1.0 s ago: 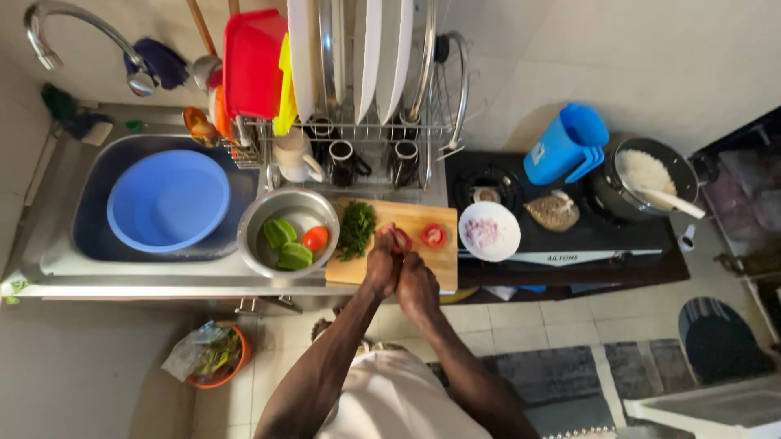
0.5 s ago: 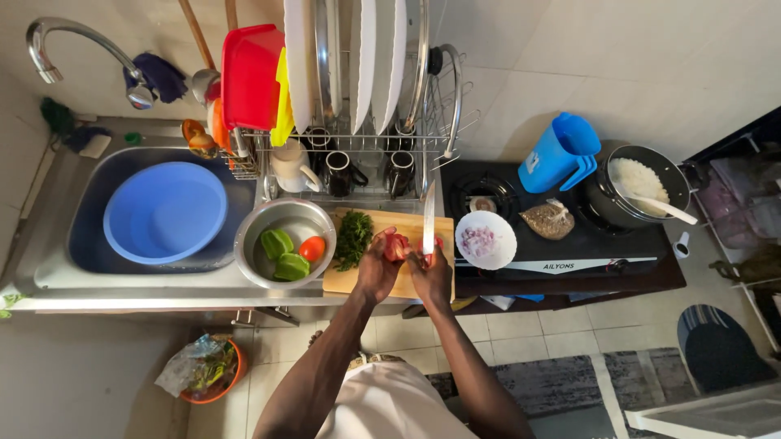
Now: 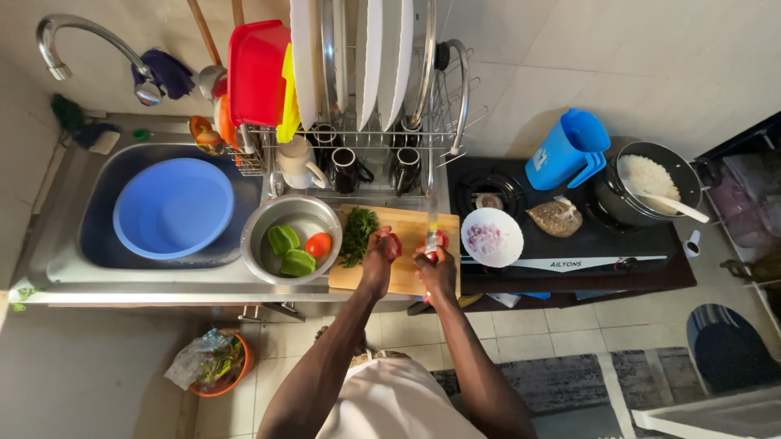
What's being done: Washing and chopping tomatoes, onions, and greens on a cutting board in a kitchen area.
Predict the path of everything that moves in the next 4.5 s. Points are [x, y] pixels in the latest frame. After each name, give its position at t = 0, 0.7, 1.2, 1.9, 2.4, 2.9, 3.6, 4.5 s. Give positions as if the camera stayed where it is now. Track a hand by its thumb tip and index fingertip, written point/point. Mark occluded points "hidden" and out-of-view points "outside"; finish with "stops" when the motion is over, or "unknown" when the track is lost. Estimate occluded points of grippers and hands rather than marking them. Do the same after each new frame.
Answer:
red-handled kitchen knife: [432, 234] [443, 233] [436, 243] [475, 254] [439, 243] [414, 238] [408, 244] [404, 237]
tomato half: [439, 240] [439, 240] [439, 240] [425, 240] [415, 240] [401, 238] [409, 247] [401, 242]
left hand: [384, 236]/[389, 228] [415, 251]/[417, 249] [360, 279]/[363, 268] [445, 245]/[440, 232] [398, 213]/[421, 226] [382, 215]/[411, 225] [385, 221]/[415, 233] [374, 217]/[408, 223]
right hand: [412, 253]/[417, 250] [418, 257]/[427, 256] [416, 263]/[420, 261] [457, 279]/[458, 279] [438, 260]/[431, 270] [416, 260]/[417, 271] [413, 262]/[406, 279] [406, 264]/[407, 271]

